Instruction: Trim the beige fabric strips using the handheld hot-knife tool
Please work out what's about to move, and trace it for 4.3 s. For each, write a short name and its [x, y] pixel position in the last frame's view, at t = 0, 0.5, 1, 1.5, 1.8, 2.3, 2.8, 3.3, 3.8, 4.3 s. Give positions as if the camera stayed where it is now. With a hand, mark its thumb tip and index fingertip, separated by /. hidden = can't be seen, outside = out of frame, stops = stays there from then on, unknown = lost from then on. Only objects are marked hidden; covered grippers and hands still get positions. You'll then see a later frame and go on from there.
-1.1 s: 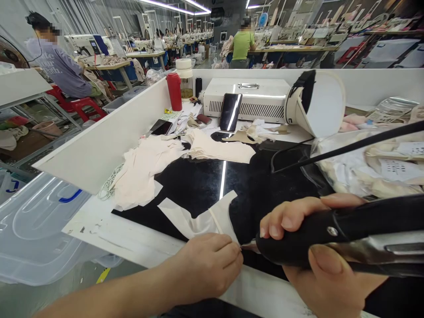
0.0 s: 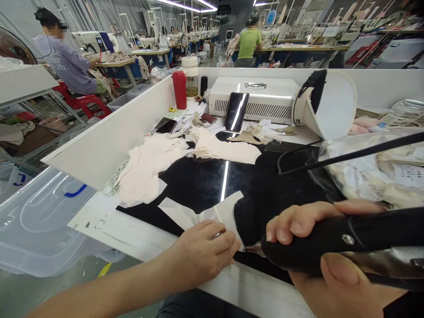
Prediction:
black handheld hot-knife tool: [358, 245] [355, 244] [338, 220] [332, 213] [328, 208] [338, 236] [349, 236] [328, 235] [320, 223] [331, 223]
beige fabric piece: [209, 219] [210, 219] [209, 217] [210, 217] [209, 217] [216, 235] [221, 231] [221, 235] [223, 234] [218, 252]
left hand: [238, 254]/[239, 241] [237, 250]/[240, 243] [234, 249]/[241, 241] [231, 248]/[240, 242] [233, 249]/[242, 241] [243, 274]/[242, 262] [234, 250]/[236, 243] [234, 257]/[238, 245] [236, 263]/[238, 244] [228, 237]/[231, 231]
right hand: [323, 247]/[338, 214] [319, 243]/[339, 214] [304, 213]/[329, 191] [291, 200]/[324, 186] [281, 195]/[311, 181] [306, 233]/[328, 205] [298, 227]/[324, 205] [305, 230]/[331, 205] [290, 216]/[318, 193] [293, 217]/[318, 194]

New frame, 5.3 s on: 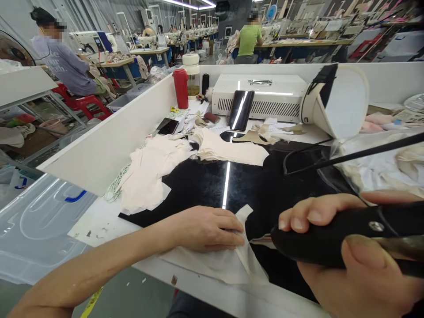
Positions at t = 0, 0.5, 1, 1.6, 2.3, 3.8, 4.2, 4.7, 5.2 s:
black handheld hot-knife tool: [364, 237] [366, 231] [377, 247] [371, 229] [362, 207] [362, 193] [362, 193] [362, 193] hidden
beige fabric piece: [229, 261] [230, 261] [234, 271] [233, 273] [236, 273] [227, 200] [221, 162] [221, 153] [224, 153]
left hand: [236, 247]/[240, 245] [238, 246]/[242, 242] [239, 265]/[246, 250] [239, 263]/[244, 249] [237, 262]/[243, 249] [208, 171]/[194, 172] [207, 141]/[199, 148] [209, 133]/[204, 131] [198, 141]/[195, 136]
right hand: [340, 229]/[368, 203] [309, 211]/[343, 197] [342, 242]/[368, 210] [316, 207]/[354, 193] [306, 196]/[335, 182] unknown

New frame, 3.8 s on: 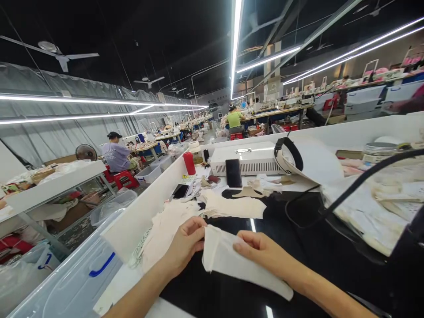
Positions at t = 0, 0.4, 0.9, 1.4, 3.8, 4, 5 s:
black handheld hot-knife tool: [409, 256] [409, 256] [409, 256] hidden hidden hidden [411, 225]
beige fabric piece: [235, 258] [229, 219] [232, 209] [233, 209] [231, 205] stops
beige fabric piece: hidden hidden hidden hidden [231, 258] [238, 280] hidden
left hand: [210, 227]/[204, 229] [212, 201]/[208, 206] [216, 192]/[212, 191] [208, 200]/[205, 196] [198, 264]/[204, 271] [222, 276]/[221, 285] unknown

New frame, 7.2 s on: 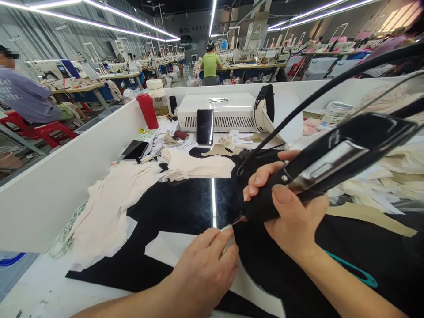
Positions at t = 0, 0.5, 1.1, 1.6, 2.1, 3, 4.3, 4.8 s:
black handheld hot-knife tool: [325, 168] [316, 171] [308, 170] [305, 174] [347, 190] [404, 275] [403, 269] [405, 272]
beige fabric piece: [213, 261] [214, 261] [215, 261] [217, 259] [200, 240] [196, 233] stops
left hand: [239, 256]/[236, 252] [235, 255]/[235, 249] [234, 257]/[234, 248] [234, 256]/[235, 248] [221, 232]/[219, 229] [241, 261]/[242, 268] [248, 270]/[244, 274] [246, 267]/[242, 271]
right hand: [268, 183]/[277, 163] [261, 187]/[273, 162] [254, 182]/[268, 165] [252, 186]/[265, 169] [300, 193]/[309, 166] [370, 292]/[359, 225] [364, 278]/[361, 218] [357, 272]/[360, 220]

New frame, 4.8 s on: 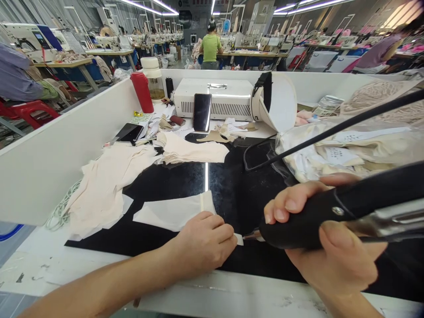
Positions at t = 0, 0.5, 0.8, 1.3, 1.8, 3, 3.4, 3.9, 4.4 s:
black handheld hot-knife tool: [350, 214] [350, 220] [347, 222] [333, 225] [359, 222] [376, 211] [346, 194] [348, 194] [369, 203]
left hand: [232, 236]/[228, 241] [230, 236]/[228, 239] [221, 232]/[219, 239] [223, 234]/[222, 235] [220, 237]/[219, 242] [217, 241]/[227, 243] [219, 241]/[228, 244] [216, 240]/[227, 243] [213, 238]/[226, 244]
right hand: [316, 216]/[326, 183] [312, 224]/[322, 188] [325, 229]/[331, 192] [318, 228]/[328, 191] [315, 228]/[326, 193] [317, 223]/[323, 188] [283, 207]/[294, 179] [281, 206]/[293, 181] [296, 211]/[310, 185]

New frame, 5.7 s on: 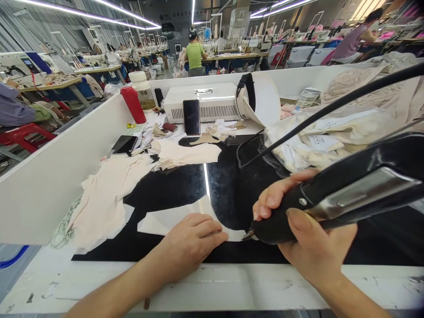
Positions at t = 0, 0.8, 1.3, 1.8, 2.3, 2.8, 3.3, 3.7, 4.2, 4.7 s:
black handheld hot-knife tool: [341, 190] [309, 164] [294, 163] [288, 163] [288, 161] [285, 159] [283, 167] [291, 175] [299, 169] [301, 155]
beige fabric piece: [192, 216] [212, 240] [210, 237] [208, 238] [208, 239] [207, 239] [206, 240] [205, 241] [208, 242] [199, 226]
left hand: [216, 238]/[228, 239] [210, 221]/[211, 221] [226, 233]/[231, 209] [222, 235]/[223, 213] [221, 234]/[224, 216] [221, 235]/[224, 215] [220, 234]/[226, 212] [219, 234]/[226, 211] [217, 225]/[218, 210] [202, 225]/[209, 231]
right hand: [286, 205]/[294, 180] [262, 168]/[277, 157] [250, 172]/[266, 156] [246, 172]/[262, 156] [246, 170]/[261, 155] [243, 168]/[260, 155] [244, 175]/[254, 160] [251, 183]/[255, 166] [250, 178]/[264, 162] [245, 182]/[262, 162]

